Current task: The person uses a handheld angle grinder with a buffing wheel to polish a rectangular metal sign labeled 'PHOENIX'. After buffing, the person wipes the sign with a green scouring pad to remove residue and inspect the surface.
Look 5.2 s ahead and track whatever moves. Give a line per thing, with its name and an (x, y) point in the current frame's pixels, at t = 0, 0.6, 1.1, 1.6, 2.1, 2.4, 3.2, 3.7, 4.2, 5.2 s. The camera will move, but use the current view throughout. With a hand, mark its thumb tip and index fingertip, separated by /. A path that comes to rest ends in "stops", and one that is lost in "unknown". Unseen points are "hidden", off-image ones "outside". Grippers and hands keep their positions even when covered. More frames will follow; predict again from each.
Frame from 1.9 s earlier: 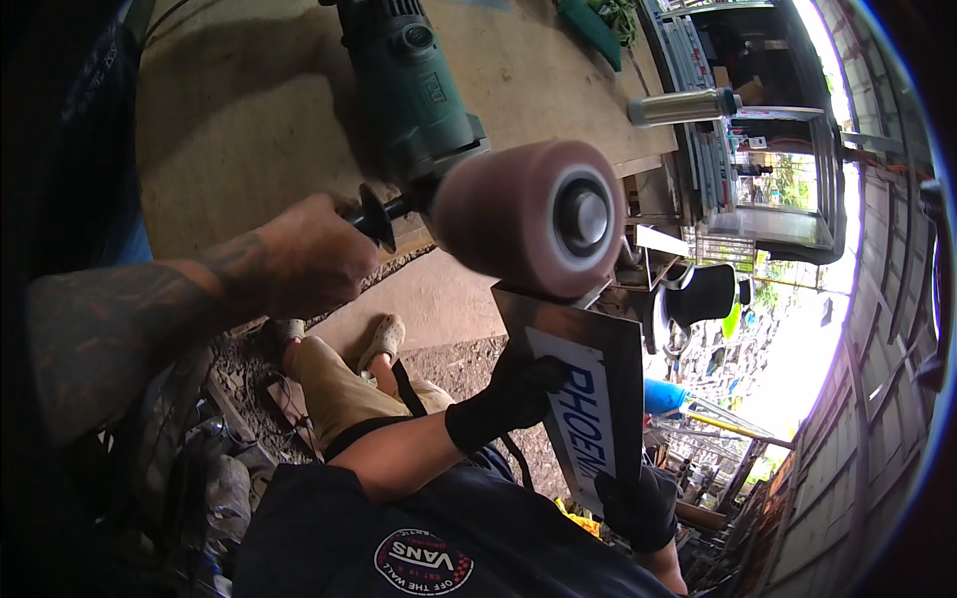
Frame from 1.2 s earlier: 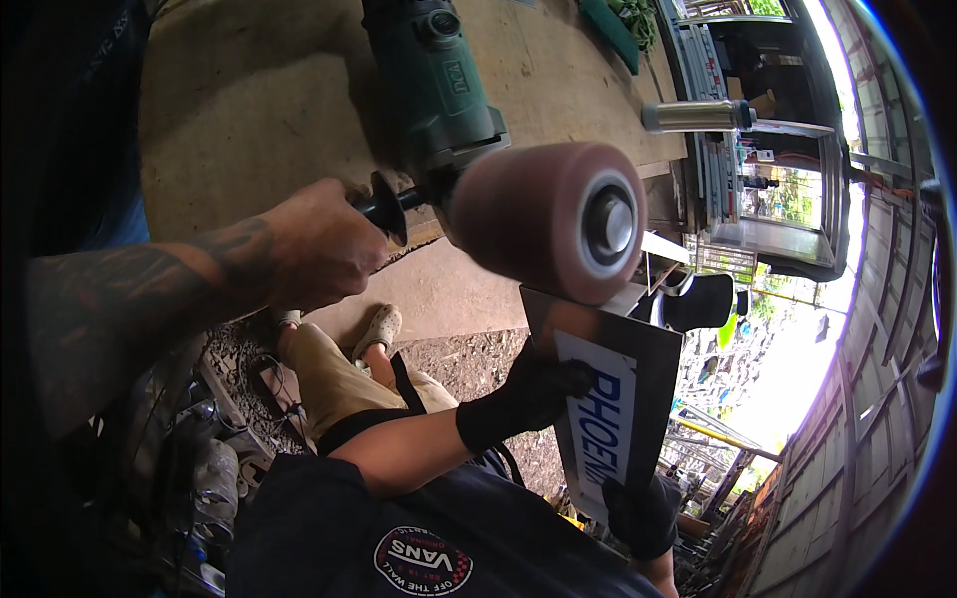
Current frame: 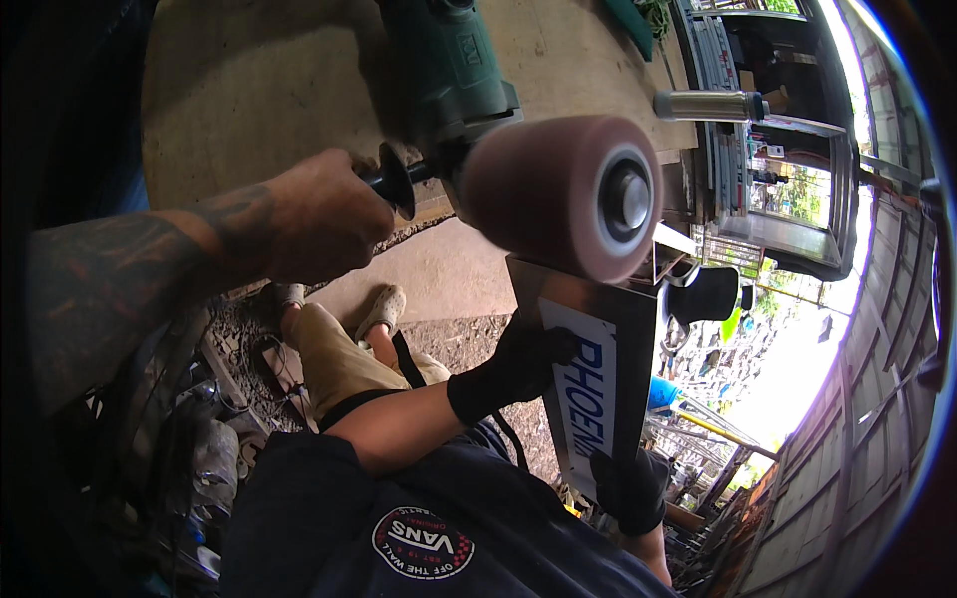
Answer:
rectangular metal PHOENIX sign: (591, 374) (599, 374) (618, 384) (622, 377) (597, 370) (606, 367) (605, 350) (596, 354) stops
left hand: (564, 347)/(569, 313) (571, 350)/(575, 313) (589, 362)/(598, 326) (653, 410)/(645, 404) (566, 379)/(546, 348) (579, 346)/(582, 319) (588, 327)/(593, 320) (563, 334)/(576, 315) (558, 331)/(571, 311) (583, 330)/(594, 306)
right hand: (594, 457)/(603, 449) (598, 462)/(605, 452) (607, 473)/(614, 464) (607, 445)/(667, 402) (625, 438)/(642, 410) (628, 442)/(646, 415) (626, 440)/(656, 391) (615, 446)/(646, 391) (613, 442)/(637, 388) (614, 443)/(648, 394)

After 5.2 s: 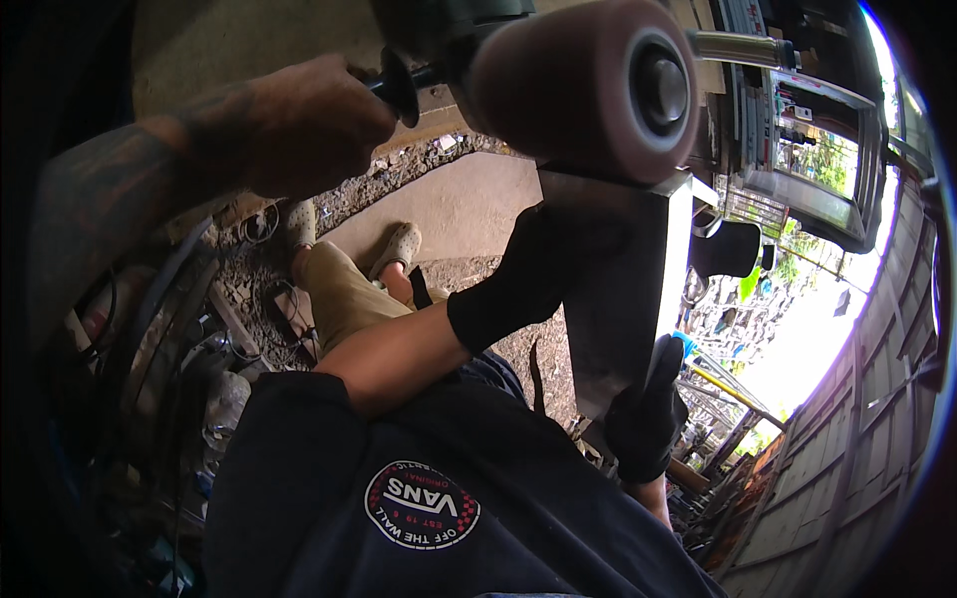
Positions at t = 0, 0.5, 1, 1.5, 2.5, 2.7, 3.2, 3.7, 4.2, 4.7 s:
rectangular metal PHOENIX sign: (621, 284) (614, 283) (613, 282) (601, 284) (620, 291) (612, 288) (605, 308) (577, 381) (543, 273) (588, 311)
left hand: (607, 260)/(620, 234) (597, 261)/(605, 238) (596, 262)/(607, 242) (589, 261)/(599, 240) (598, 263)/(610, 246) (599, 262)/(611, 244) (580, 286)/(585, 257) (598, 340)/(595, 336) (487, 207)/(526, 206) (577, 320)/(600, 273)
right hand: (636, 388)/(675, 336) (631, 388)/(667, 335) (633, 389)/(670, 337) (626, 393)/(658, 334) (629, 398)/(669, 348) (628, 395)/(667, 342) (602, 405)/(646, 371) (544, 366)/(587, 332) (584, 333)/(601, 315) (621, 307)/(627, 313)

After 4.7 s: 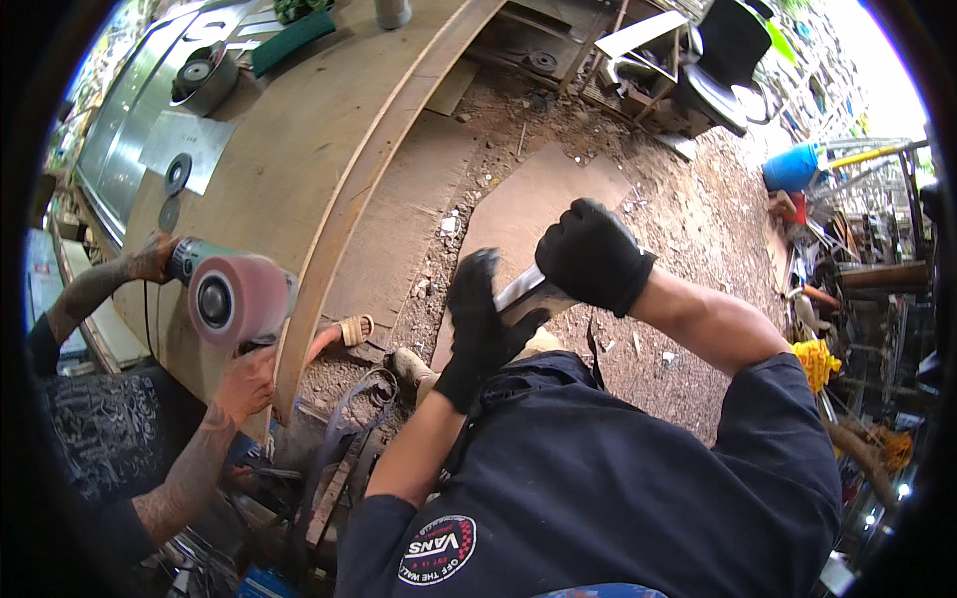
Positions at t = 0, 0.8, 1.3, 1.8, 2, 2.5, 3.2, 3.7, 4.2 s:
rectangular metal PHOENIX sign: (526, 296) (500, 264) (486, 266) (489, 262) (483, 261) (469, 275) stops
left hand: (539, 305)/(503, 260) (460, 274)/(455, 253) (418, 290)/(404, 254) (414, 293)/(407, 256) (402, 299)/(392, 261) (384, 296)/(392, 267) (405, 291)/(398, 263) (395, 292)/(393, 261) (392, 295)/(389, 259)
right hand: (558, 259)/(568, 259) (598, 297)/(598, 290) (631, 327)/(628, 319) (629, 337)/(629, 329) (635, 338)/(629, 331) (610, 362)/(605, 356) (595, 370)/(592, 366) (597, 370)/(595, 366) (604, 367)/(599, 364)

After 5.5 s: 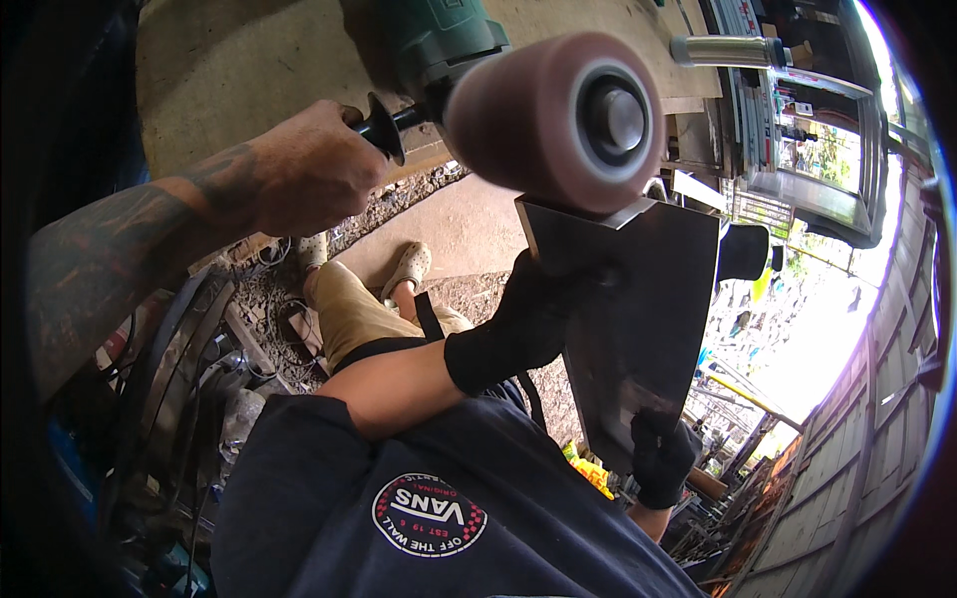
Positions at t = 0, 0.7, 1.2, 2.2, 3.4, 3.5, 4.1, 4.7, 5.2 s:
rectangular metal PHOENIX sign: (634, 314) (638, 313) (634, 311) (687, 343) (603, 326) (605, 322) (607, 310) (590, 318) (583, 314)
left hand: (601, 287)/(609, 249) (603, 286)/(609, 252) (607, 289)/(613, 250) (670, 342)/(661, 296) (561, 294)/(569, 262) (562, 297)/(569, 268) (561, 273)/(567, 250) (545, 271)/(555, 245) (526, 274)/(544, 251)
right hand: (639, 419)/(643, 415) (636, 422)/(642, 423) (638, 420)/(641, 416) (658, 448)/(666, 439) (607, 401)/(620, 367) (606, 399)/(621, 365) (613, 384)/(654, 328) (593, 391)/(638, 338) (586, 391)/(630, 338)

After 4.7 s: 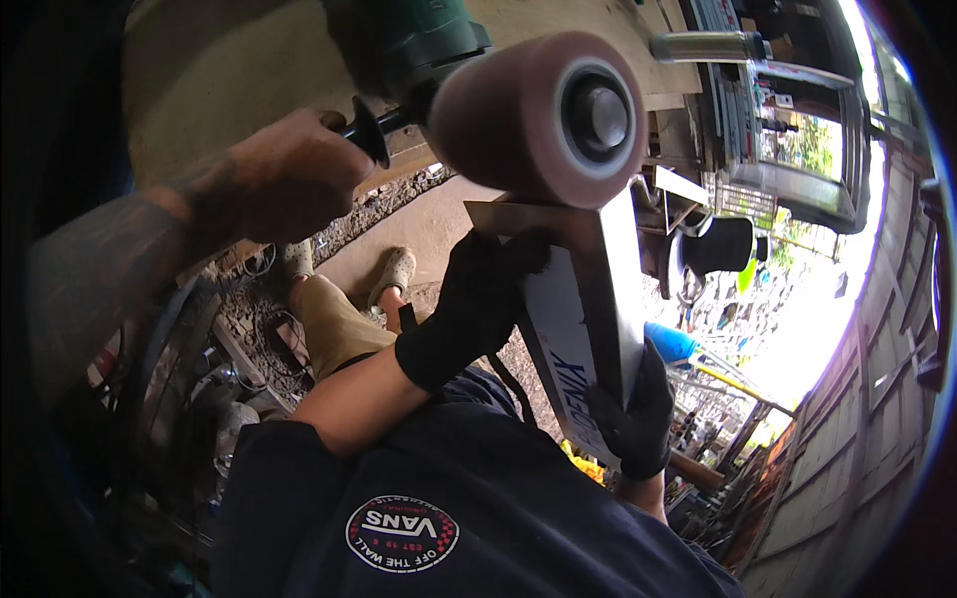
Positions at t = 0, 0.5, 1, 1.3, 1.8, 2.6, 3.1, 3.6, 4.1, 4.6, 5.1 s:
rectangular metal PHOENIX sign: (580, 314) (574, 310) (571, 311) (570, 307) (575, 309) (562, 314) (565, 313) (623, 345) (658, 421) (632, 359) (625, 330)
left hand: (534, 269)/(543, 244) (514, 274)/(531, 250) (515, 281)/(521, 246) (517, 272)/(527, 256) (529, 274)/(536, 247) (514, 262)/(534, 246) (520, 256)/(536, 245) (588, 296)/(598, 277) (689, 440)/(685, 383) (678, 366)/(680, 293) (628, 293)/(612, 282)
right hand: (587, 387)/(629, 332) (580, 388)/(622, 333) (577, 389)/(618, 335) (575, 389)/(619, 338) (577, 396)/(624, 345) (566, 395)/(612, 343) (570, 394)/(612, 343) (608, 434)/(663, 381) (605, 425)/(635, 390) (604, 371)/(627, 357) (620, 336)/(630, 321)

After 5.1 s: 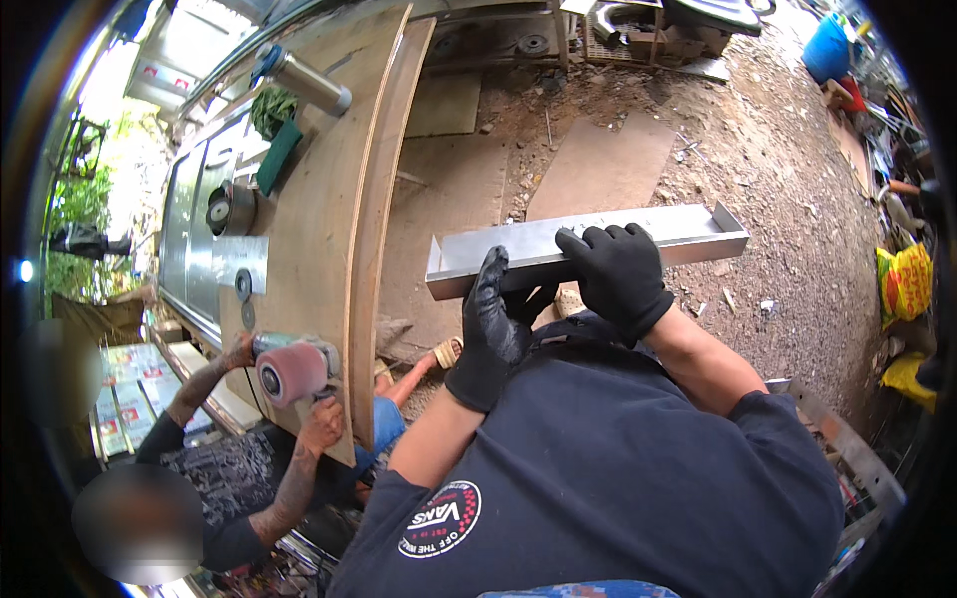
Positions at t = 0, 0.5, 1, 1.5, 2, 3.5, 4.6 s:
rectangular metal PHOENIX sign: (583, 248) (530, 209) (501, 235) (465, 247) (442, 221) (211, 302) (195, 241)
left hand: (496, 257)/(511, 246) (425, 226)/(446, 209) (477, 240)/(474, 232) (401, 253)/(418, 239) (430, 235)/(431, 218) (189, 314)/(178, 296) (185, 246)/(169, 262)
right hand: (584, 260)/(569, 241) (654, 232)/(646, 210) (603, 264)/(609, 271) (571, 229)/(560, 256) (551, 225)/(530, 248) (351, 199)/(312, 173) (286, 185)/(257, 173)

